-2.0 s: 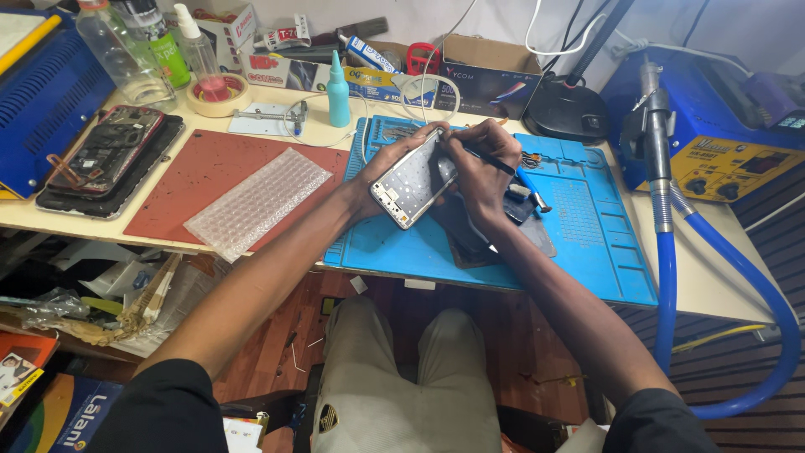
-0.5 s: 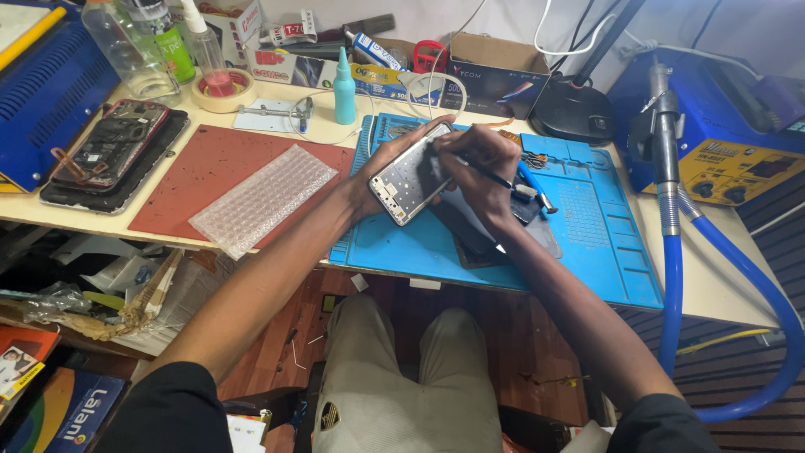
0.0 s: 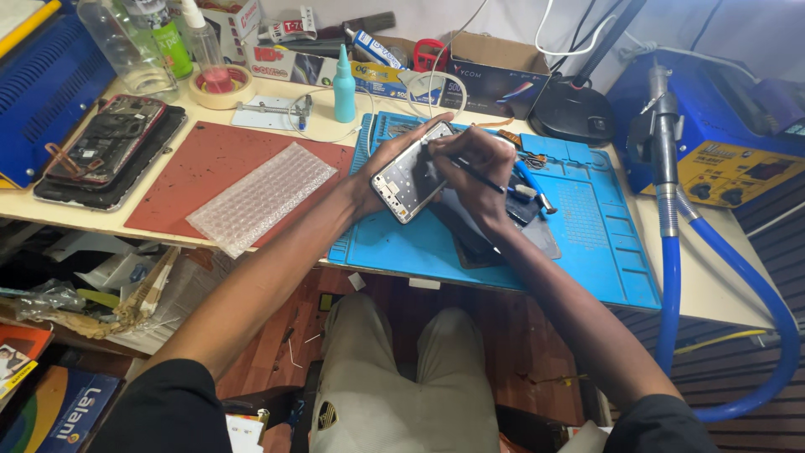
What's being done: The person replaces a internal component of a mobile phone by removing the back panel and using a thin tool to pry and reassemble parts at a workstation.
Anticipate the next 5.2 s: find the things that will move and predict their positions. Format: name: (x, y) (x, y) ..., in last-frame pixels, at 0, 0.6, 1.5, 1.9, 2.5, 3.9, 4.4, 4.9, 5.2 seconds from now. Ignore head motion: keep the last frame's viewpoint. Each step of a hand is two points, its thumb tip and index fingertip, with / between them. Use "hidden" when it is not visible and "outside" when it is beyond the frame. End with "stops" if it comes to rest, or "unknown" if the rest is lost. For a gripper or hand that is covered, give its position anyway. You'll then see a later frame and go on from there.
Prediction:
phone chassis with exposed metal plate: (415, 172) (416, 171) (419, 167) (424, 175) (420, 175) (431, 194) stops
thin black pry tool: (472, 171) (474, 172) (445, 192) (489, 152) (484, 160) (467, 168) (454, 177) (442, 181) (439, 181)
left hand: (422, 125)/(452, 115) (421, 126)/(449, 113) (417, 125)/(443, 114) (427, 126)/(455, 116) (426, 127)/(455, 115) (417, 123)/(452, 141) (408, 126)/(446, 144) (408, 129)/(456, 138) (403, 128)/(449, 136)
right hand: (438, 158)/(443, 153) (432, 160)/(436, 156) (402, 189)/(409, 185) (457, 139)/(462, 136) (448, 149)/(456, 146) (426, 155)/(434, 152) (422, 154)/(428, 151) (416, 168)/(419, 155) (415, 166)/(419, 156)

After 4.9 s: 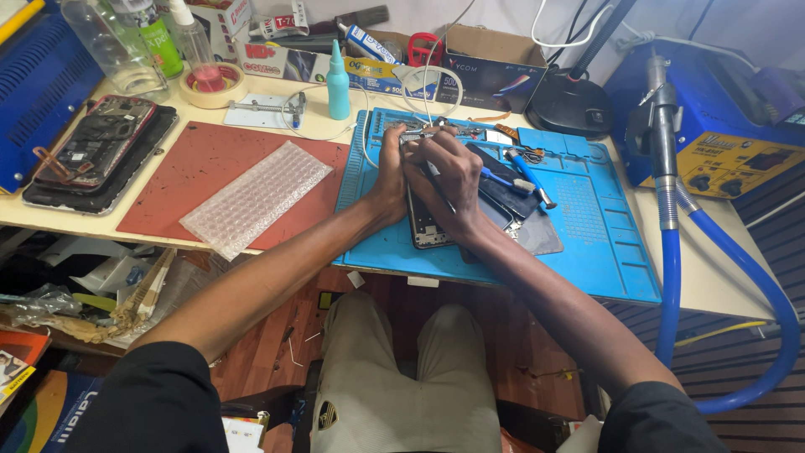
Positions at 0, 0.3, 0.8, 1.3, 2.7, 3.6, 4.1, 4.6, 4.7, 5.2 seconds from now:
thin black pry tool: (435, 179) (432, 179) (447, 174) (452, 173) (439, 184) (437, 185) (448, 181) (441, 182) stops
left hand: (399, 126)/(449, 134) (395, 125)/(442, 133) (395, 122)/(438, 139) (397, 124)/(435, 134) (391, 129)/(417, 147) (395, 131)/(438, 141) (393, 129)/(422, 140) (394, 130)/(430, 143) (394, 128)/(427, 143) (392, 129)/(420, 141)

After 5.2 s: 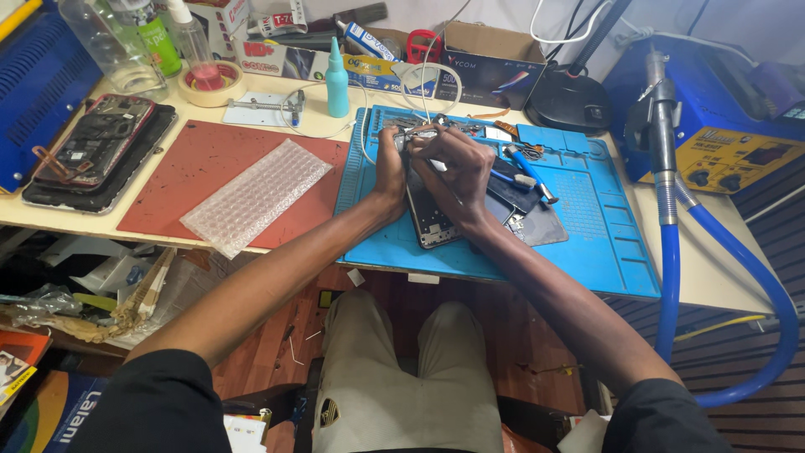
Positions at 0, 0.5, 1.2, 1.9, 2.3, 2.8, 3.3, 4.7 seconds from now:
phone chassis with exposed metal plate: (431, 187) (430, 188) (430, 188) (432, 194) (429, 191) (425, 192) (423, 188) (404, 191)
thin black pry tool: (440, 176) (443, 180) (451, 175) (469, 164) (459, 173) (468, 167) (457, 152) (484, 154)
left hand: (391, 127)/(420, 139) (392, 128)/(422, 141) (395, 125)/(431, 137) (406, 127)/(445, 138) (402, 127)/(441, 142) (406, 115)/(451, 128) (408, 108)/(444, 145) (412, 112)/(452, 119)
right hand: (415, 154)/(419, 151) (409, 161)/(413, 158) (414, 150)/(421, 149) (424, 157)/(434, 155) (417, 144)/(427, 149) (435, 130)/(444, 126) (430, 137)/(425, 120) (460, 113)/(465, 122)

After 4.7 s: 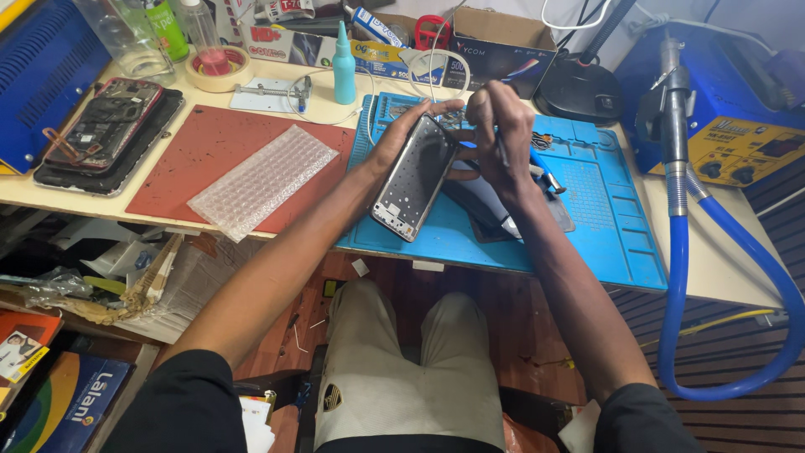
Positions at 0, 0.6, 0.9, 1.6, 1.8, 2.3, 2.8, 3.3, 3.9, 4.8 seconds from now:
phone chassis with exposed metal plate: (415, 177) (421, 174) (421, 175) (421, 170) (426, 168) (431, 167) stops
thin black pry tool: (499, 141) (494, 130) (496, 128) (495, 125) (487, 131) (490, 136) (492, 137) (492, 141) (485, 144) (482, 149)
left hand: (426, 96)/(467, 104) (406, 85)/(445, 98) (429, 93)/(444, 96) (395, 79)/(432, 91) (408, 84)/(433, 96) (433, 124)/(452, 94) (437, 126)/(453, 99) (442, 122)/(453, 101) stops
right hand: (476, 97)/(480, 107) (459, 109)/(467, 104) (458, 112)/(465, 105) (453, 114)/(463, 110) (444, 121)/(454, 117) (451, 119)/(458, 118) (452, 121)/(458, 119) (451, 122)/(461, 123) (446, 120)/(461, 124) (446, 130)/(454, 128)

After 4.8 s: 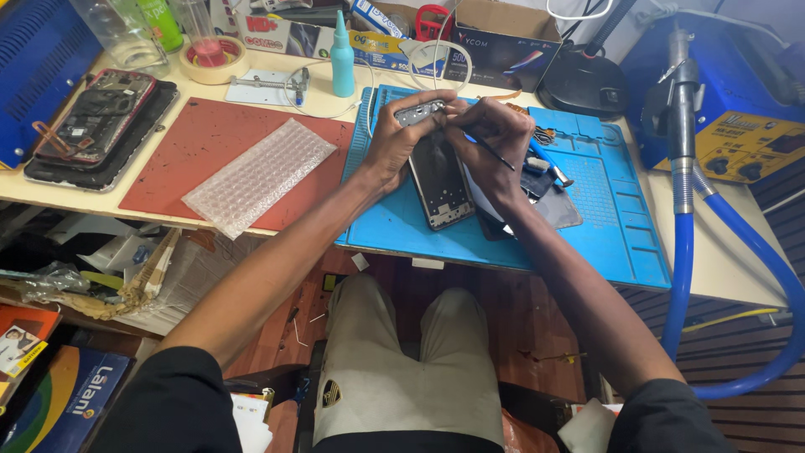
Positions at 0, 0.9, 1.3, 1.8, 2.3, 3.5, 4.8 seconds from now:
phone chassis with exposed metal plate: (436, 165) (438, 165) (438, 167) (441, 169) (438, 169) (434, 160) (451, 135)
thin black pry tool: (484, 146) (482, 146) (480, 149) (485, 146) (484, 148) (515, 142) (526, 129)
left hand: (445, 118)/(455, 97) (447, 118)/(456, 97) (447, 119)/(456, 101) (446, 120)/(456, 103) (442, 121)/(453, 102) (433, 109)/(444, 89) (432, 117)/(466, 82)
right hand: (448, 126)/(456, 124) (445, 124)/(458, 124) (446, 125)/(459, 123) (448, 120)/(463, 124) (449, 119)/(464, 125) (472, 113)/(488, 118) (510, 84)/(512, 67)

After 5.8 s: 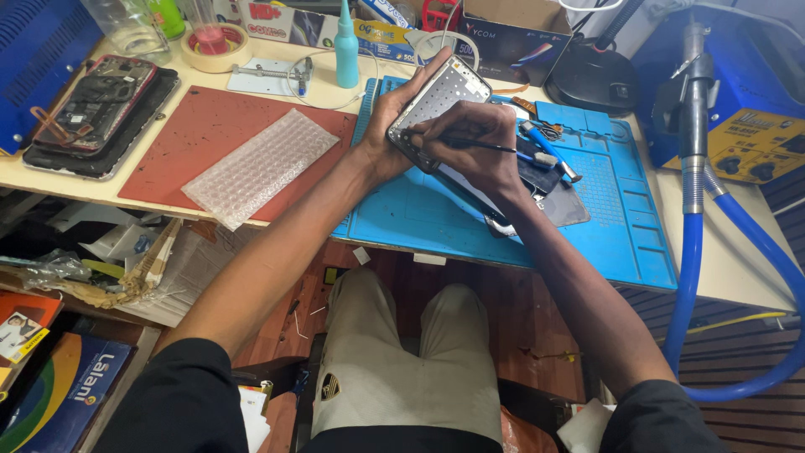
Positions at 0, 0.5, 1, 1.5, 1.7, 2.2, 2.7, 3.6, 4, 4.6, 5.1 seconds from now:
phone chassis with exposed metal plate: (440, 113) (440, 112) (440, 115) (439, 113) (437, 115) (440, 114) (439, 117) (440, 121) (443, 124) (442, 132) (441, 132)
thin black pry tool: (468, 143) (466, 141) (466, 142) (475, 134) (467, 143) (478, 134) (481, 134) (476, 147) (498, 131) (522, 113) (504, 131)
left hand: (427, 74)/(454, 46) (419, 68)/(451, 49) (419, 68)/(452, 52) (412, 72)/(441, 55) (416, 75)/(439, 52) (419, 73)/(447, 50) (419, 75)/(450, 52) (422, 79)/(450, 54) (428, 84)/(459, 58) (437, 91)/(470, 65) (434, 88)/(464, 62)
right hand: (422, 141)/(429, 136) (421, 142)/(430, 138) (422, 144)/(428, 138) (427, 128)/(436, 124) (426, 134)/(436, 133) (437, 121)/(443, 119) (437, 122)/(447, 120) (437, 129)/(445, 126) (454, 116)/(463, 112) (481, 91)/(492, 96) (468, 105)/(480, 103)

